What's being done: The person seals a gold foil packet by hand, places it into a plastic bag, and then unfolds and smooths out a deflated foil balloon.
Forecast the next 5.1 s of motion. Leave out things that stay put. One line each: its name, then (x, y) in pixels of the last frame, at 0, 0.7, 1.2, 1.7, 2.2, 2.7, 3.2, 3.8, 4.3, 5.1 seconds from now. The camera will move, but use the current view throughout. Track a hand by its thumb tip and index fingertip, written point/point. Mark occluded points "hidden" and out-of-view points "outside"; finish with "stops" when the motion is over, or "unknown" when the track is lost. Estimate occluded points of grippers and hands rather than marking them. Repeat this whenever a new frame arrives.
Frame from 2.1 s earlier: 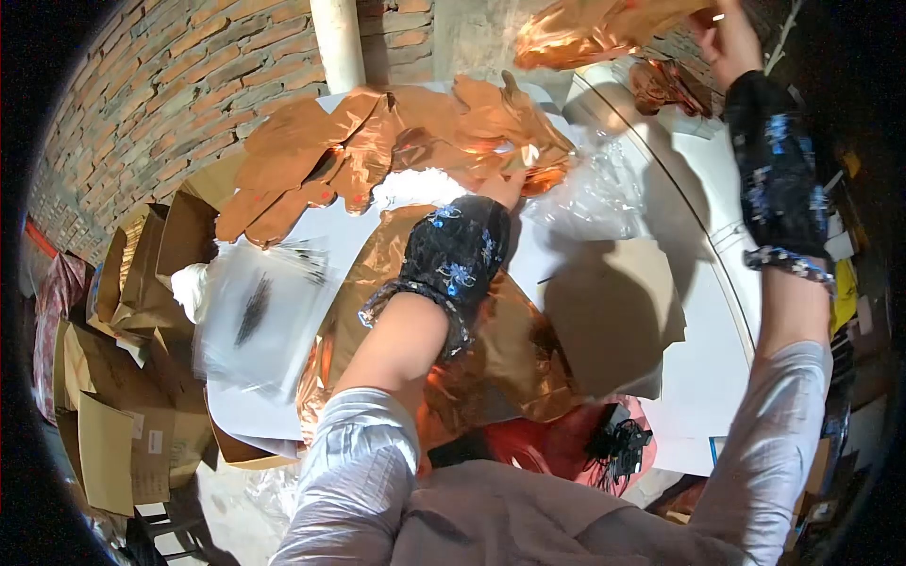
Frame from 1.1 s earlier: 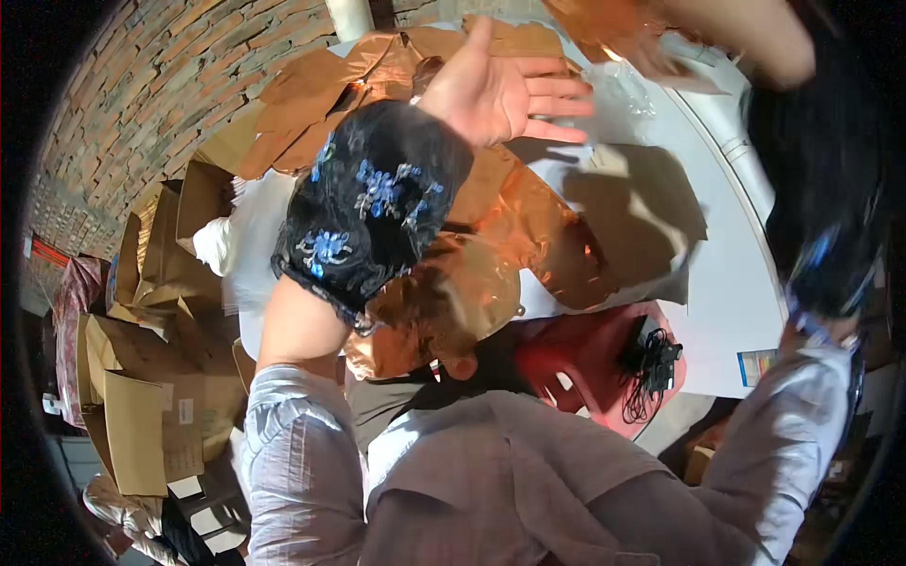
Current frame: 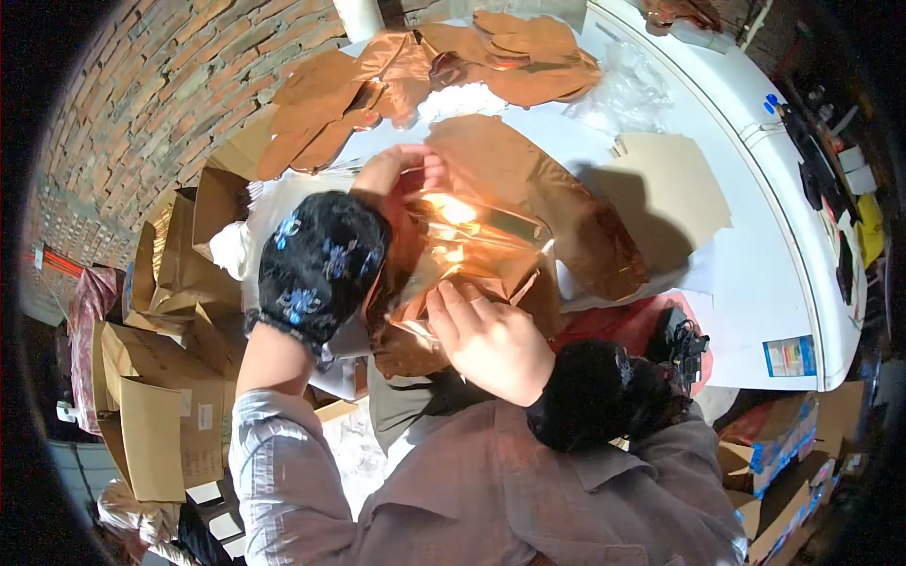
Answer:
smaller copper-gold foil balloon piece: (467, 248) (482, 258) (483, 261) (477, 273) (475, 273) (479, 272) (482, 273) (484, 271) (486, 262) (493, 260)
left hand: (414, 145)/(428, 151) (446, 181)/(448, 145) (416, 189)/(428, 175) (403, 193)/(417, 177) (406, 189)/(420, 180) (400, 195)/(413, 177) (468, 179)/(462, 151) (458, 148)/(453, 133) (465, 129)/(444, 113) (458, 124)/(445, 118)
right hand: (453, 329)/(443, 294) (456, 339)/(445, 315) (463, 345)/(458, 332) (444, 384)/(439, 371) (440, 389)/(434, 375) (455, 384)/(451, 373) (445, 373)/(454, 367) (449, 373)/(451, 365) (456, 371)/(450, 358) (457, 357)/(454, 346)

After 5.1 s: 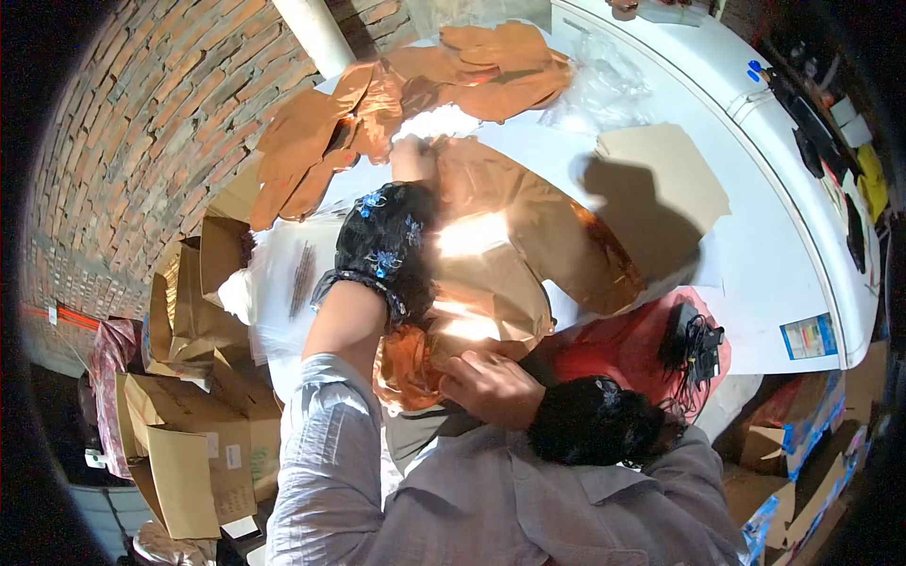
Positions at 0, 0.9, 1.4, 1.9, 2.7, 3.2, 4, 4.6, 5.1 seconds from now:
smaller copper-gold foil balloon piece: (478, 290) (475, 295) (477, 294) (471, 295) (470, 317) (468, 319) (462, 311) (466, 315) (470, 312)
left hand: (435, 150)/(422, 146) (429, 136)/(417, 132) (453, 206)/(455, 171) (432, 259)/(423, 219) unknown
right hand: (454, 390)/(449, 380) (458, 390)/(458, 382) (448, 390)/(457, 377) (456, 409)/(453, 389) (553, 343)/(555, 336) (545, 353)/(560, 346) (537, 336)/(537, 346) (532, 334)/(522, 344) (529, 338)/(521, 340)

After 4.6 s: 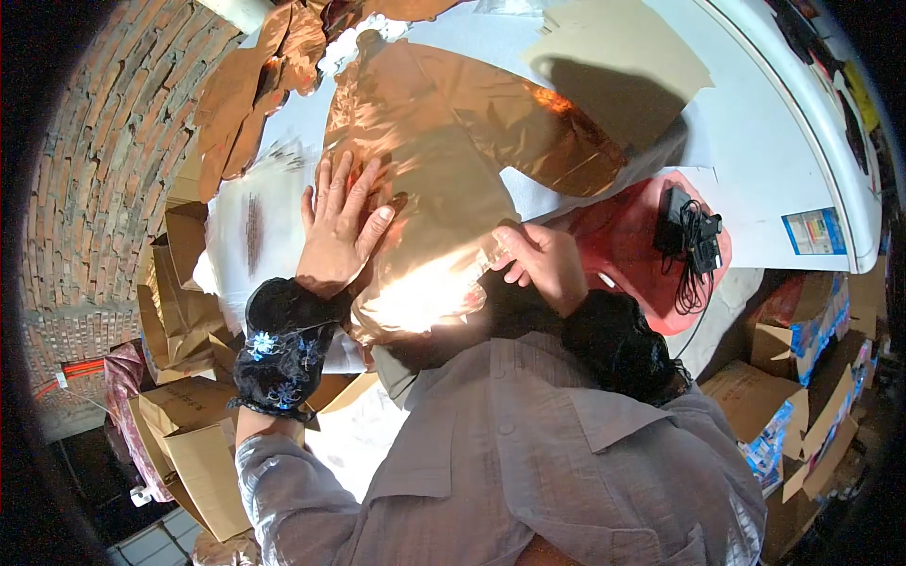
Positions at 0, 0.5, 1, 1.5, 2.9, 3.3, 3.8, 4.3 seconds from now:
smaller copper-gold foil balloon piece: (432, 226) (433, 223) (432, 216) (434, 220) (432, 223) (389, 241) stops
left hand: (386, 213)/(372, 163) (393, 193)/(380, 142) (409, 168)/(402, 121) (415, 165)/(400, 117) (419, 171)/(402, 119) (419, 165)/(399, 117) (422, 168)/(400, 121) (417, 164)/(386, 126)
right hand: (501, 231)/(494, 246) (498, 236)/(490, 241) (499, 225)/(490, 235) (494, 230)/(488, 240) (532, 228)/(548, 224) (421, 144)/(404, 116) (412, 130)/(392, 112) (415, 134)/(395, 116)

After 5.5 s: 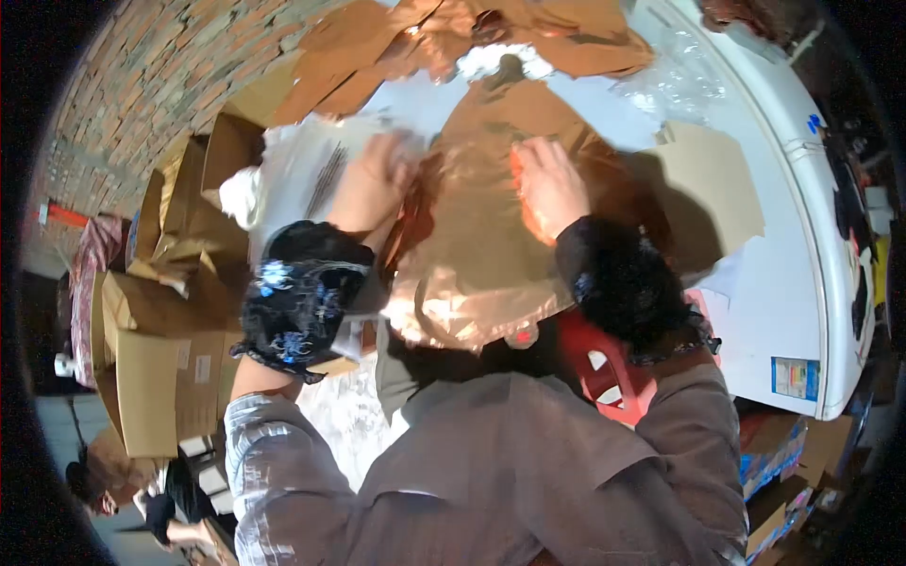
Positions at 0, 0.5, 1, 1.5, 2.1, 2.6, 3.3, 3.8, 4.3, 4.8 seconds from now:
large copper foil balloon: (510, 153) (500, 154) (502, 157) (504, 159) (522, 160) (532, 170) (529, 178) (531, 174) (532, 178) (539, 179)
smaller copper-gold foil balloon piece: (481, 255) (481, 255) (489, 256) (491, 244) (517, 266) hidden hidden hidden hidden hidden
left hand: (405, 158)/(405, 135) (380, 277)/(368, 253) (397, 265)/(380, 244) (406, 261)/(400, 252) (477, 260)/(484, 224) (531, 255)/(524, 230) (508, 229)/(504, 171) (509, 240)/(502, 185) (499, 269)/(516, 211) (504, 278)/(532, 236)

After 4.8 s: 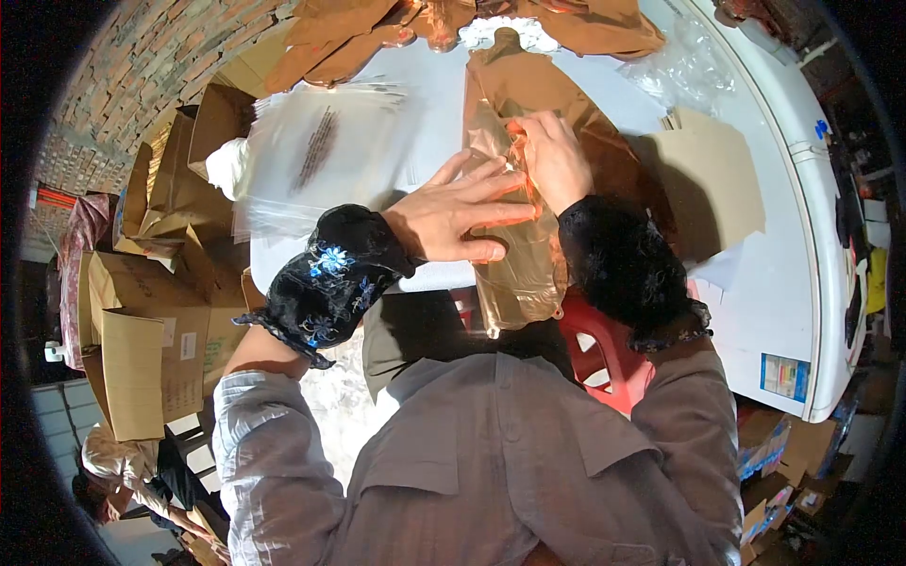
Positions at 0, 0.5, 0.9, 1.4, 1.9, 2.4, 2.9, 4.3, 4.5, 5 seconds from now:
left hand: (500, 256)/(531, 214) (507, 233)/(530, 195) (510, 236)/(532, 196) (517, 239)/(536, 196) (514, 240)/(529, 196) (515, 207)/(531, 160) (510, 162)/(501, 114) (527, 199)/(537, 153) stops
right hand: (527, 141)/(520, 123) (531, 141)/(522, 118) (535, 135)/(526, 115) (535, 124)/(527, 112) (528, 230)/(536, 220) (531, 241)/(533, 229) (530, 243)/(532, 231) (557, 120)/(556, 102) (558, 120)/(555, 102) (561, 116)/(560, 94)

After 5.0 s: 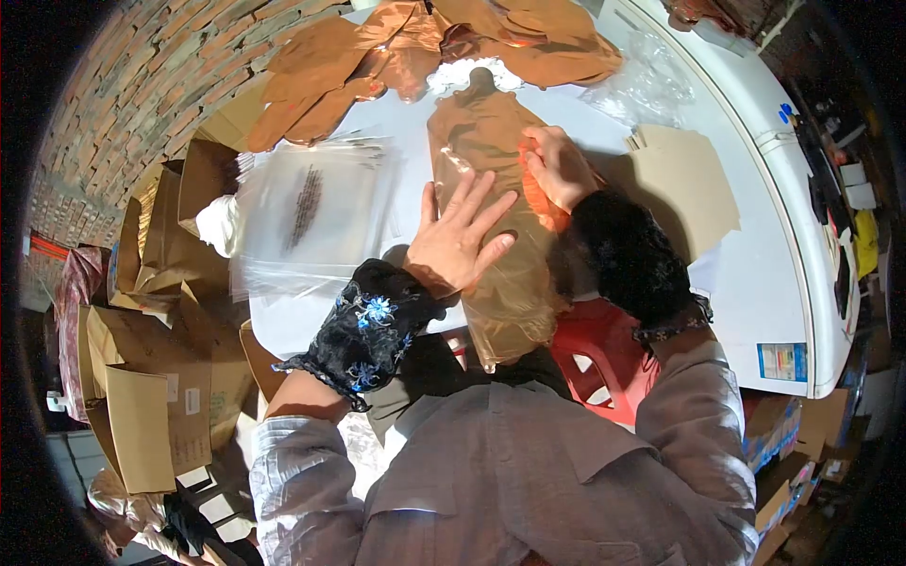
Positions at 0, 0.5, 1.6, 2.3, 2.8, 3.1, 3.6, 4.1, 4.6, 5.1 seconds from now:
large copper foil balloon: (510, 198) (507, 201) (506, 196) (504, 199) (518, 213) (511, 215) (498, 208) (528, 210) (530, 218) (497, 219)
right hand: (530, 153)/(527, 131) (523, 143)/(518, 130) (492, 159)/(493, 126) (501, 156)/(499, 126) (611, 226)/(614, 202) (499, 212)/(482, 175) unknown

